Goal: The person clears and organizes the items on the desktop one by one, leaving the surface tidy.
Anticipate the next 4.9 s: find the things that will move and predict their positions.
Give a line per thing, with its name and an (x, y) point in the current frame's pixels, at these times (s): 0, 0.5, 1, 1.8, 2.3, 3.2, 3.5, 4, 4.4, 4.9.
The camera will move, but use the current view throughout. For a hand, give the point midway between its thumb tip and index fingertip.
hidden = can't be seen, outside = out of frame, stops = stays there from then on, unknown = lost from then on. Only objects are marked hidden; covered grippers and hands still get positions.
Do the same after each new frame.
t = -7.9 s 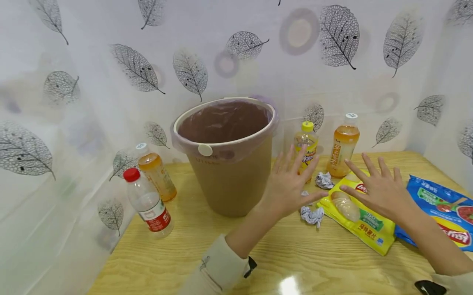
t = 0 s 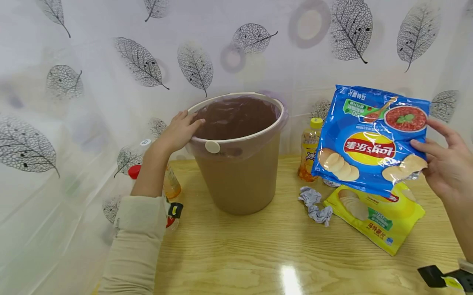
blue Lay's chip bag: (372, 139) (372, 126) (359, 100) (302, 94) (286, 95) (273, 108) (268, 111) hidden hidden hidden
right hand: (422, 128) (424, 118) (416, 98) (342, 95) (319, 94) (296, 100) (304, 101) (319, 104) (352, 120) (405, 161)

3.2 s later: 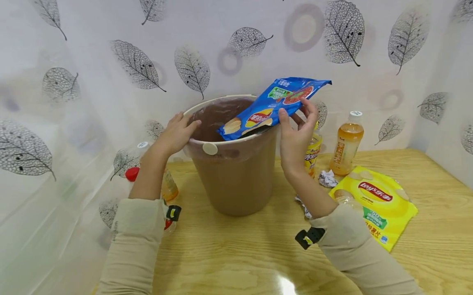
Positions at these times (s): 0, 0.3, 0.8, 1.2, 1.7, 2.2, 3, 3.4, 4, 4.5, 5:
yellow Lay's chip bag: (370, 205) (370, 205) (370, 205) (370, 205) (370, 205) (370, 205) (374, 202) (378, 204) (386, 210) (389, 208) (389, 205)
right hand: (292, 102) (299, 103) (314, 106) (346, 121) (397, 160) (418, 194) (409, 207) (411, 207) (416, 215) (426, 210) (421, 207)

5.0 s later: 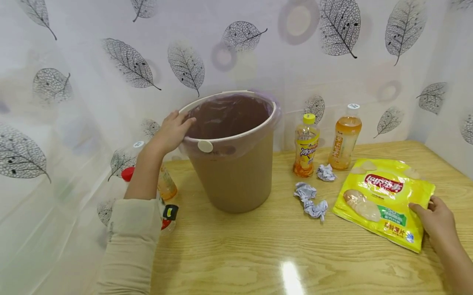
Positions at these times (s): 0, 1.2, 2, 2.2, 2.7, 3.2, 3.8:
yellow Lay's chip bag: (383, 200) (378, 200) (385, 195) (387, 194) (393, 186) (393, 177) (390, 163)
right hand: (420, 200) (408, 194) (417, 190) (420, 188) (430, 183) (435, 176) (432, 163)

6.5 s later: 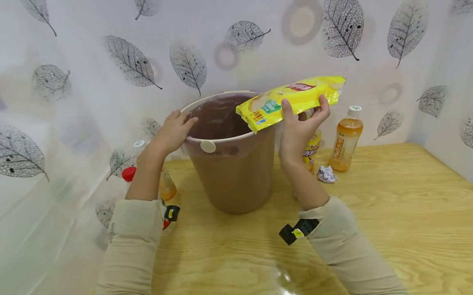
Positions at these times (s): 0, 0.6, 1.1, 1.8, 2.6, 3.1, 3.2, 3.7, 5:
yellow Lay's chip bag: (290, 99) (282, 99) (273, 104) (261, 126) hidden hidden hidden hidden hidden
right hand: (304, 96) (290, 98) (286, 99) (283, 107) (326, 131) (322, 175) (320, 183) (316, 206) (316, 209)

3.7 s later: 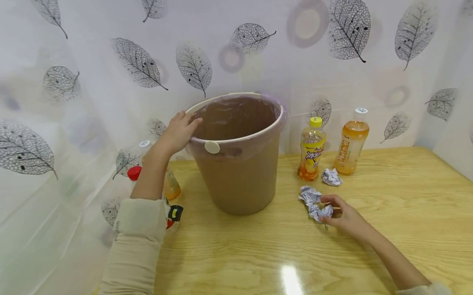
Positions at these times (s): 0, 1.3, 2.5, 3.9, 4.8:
crumpled white paper ball: (321, 213) (322, 209) (319, 171) (301, 124) (287, 115)
right hand: (320, 208) (320, 211) (317, 173) (299, 128) (286, 119)

